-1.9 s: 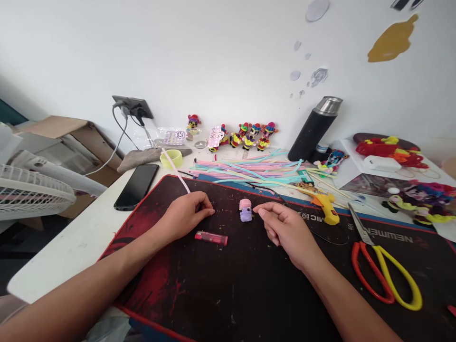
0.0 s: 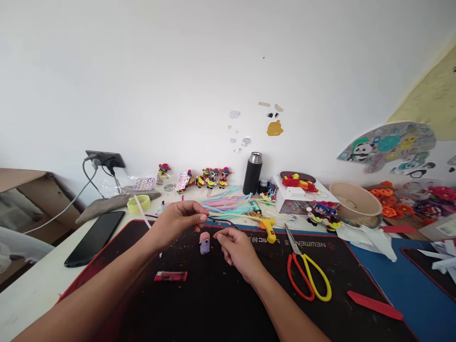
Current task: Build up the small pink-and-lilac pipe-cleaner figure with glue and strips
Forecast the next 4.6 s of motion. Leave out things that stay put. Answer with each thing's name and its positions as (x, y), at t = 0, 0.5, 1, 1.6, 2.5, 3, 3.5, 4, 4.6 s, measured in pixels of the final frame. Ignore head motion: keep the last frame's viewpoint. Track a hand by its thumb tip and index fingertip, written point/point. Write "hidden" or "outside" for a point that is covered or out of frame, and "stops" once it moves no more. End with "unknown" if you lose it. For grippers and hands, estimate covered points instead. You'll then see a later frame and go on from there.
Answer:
left hand: (210, 219)/(205, 219) (216, 226)/(209, 226) (218, 226)/(217, 222) (218, 226)/(219, 226) (220, 228)/(219, 229) (218, 228)/(219, 230) (219, 228)/(220, 228) (220, 228)/(217, 229) (219, 229)/(216, 231)

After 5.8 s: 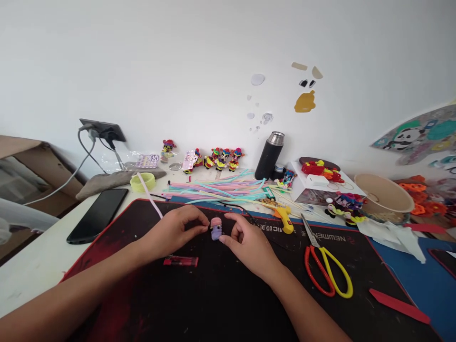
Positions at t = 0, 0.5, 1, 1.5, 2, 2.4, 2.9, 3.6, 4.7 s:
left hand: (208, 226)/(209, 227) (210, 226)/(213, 227) (218, 229)/(221, 231) (218, 230)/(221, 230) (217, 230)/(222, 229) (218, 230)/(221, 231) (218, 230)/(223, 230) (219, 229)/(222, 231) (242, 211)/(236, 213)
right hand: (221, 237)/(223, 217) (221, 241)/(218, 219) (220, 242)/(218, 222) (219, 242)/(219, 221) (220, 242)/(218, 221) (220, 243)/(219, 222) (220, 243)/(218, 222) (220, 243)/(219, 222) (239, 214)/(234, 211)

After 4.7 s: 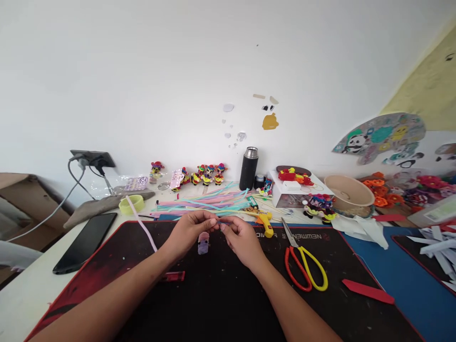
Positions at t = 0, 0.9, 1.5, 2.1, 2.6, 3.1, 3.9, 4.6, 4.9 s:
left hand: (220, 220)/(218, 223) (219, 220)/(215, 223) (217, 223)/(220, 226) (219, 224)/(222, 225) (218, 224)/(221, 226) (212, 219)/(216, 223) (210, 215)/(207, 219) stops
right hand: (220, 224)/(217, 222) (217, 223)/(215, 223) (219, 223)/(219, 226) (219, 223)/(220, 228) (218, 225)/(219, 228) (217, 224)/(217, 229) stops

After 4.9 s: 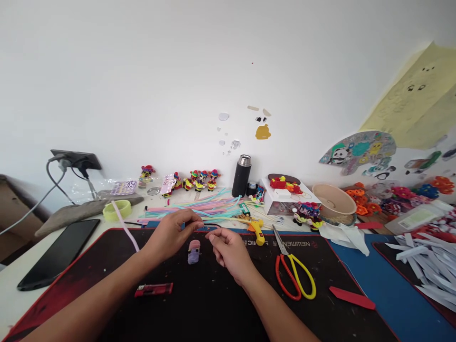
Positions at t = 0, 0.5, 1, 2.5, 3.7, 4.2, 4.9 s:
left hand: (202, 221)/(199, 228) (204, 226)/(202, 230) (204, 224)/(201, 228) (204, 228)/(204, 231) (205, 228)/(202, 231) (207, 234)/(207, 234) (206, 240)/(209, 237)

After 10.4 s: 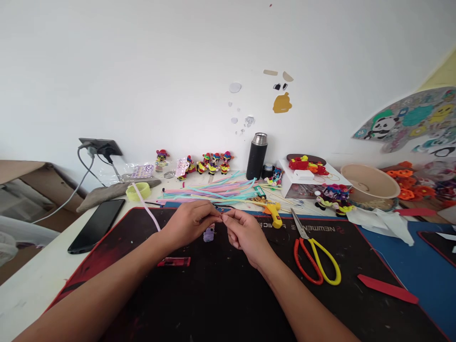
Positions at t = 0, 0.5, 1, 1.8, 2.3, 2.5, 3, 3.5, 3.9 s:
left hand: (219, 217)/(219, 218) (220, 217)/(218, 220) (222, 223)/(220, 220) (218, 216)/(221, 217) (217, 211)/(218, 215) (215, 210)/(216, 214) (215, 209)/(216, 213) (213, 203)/(214, 206) (214, 205)/(214, 207)

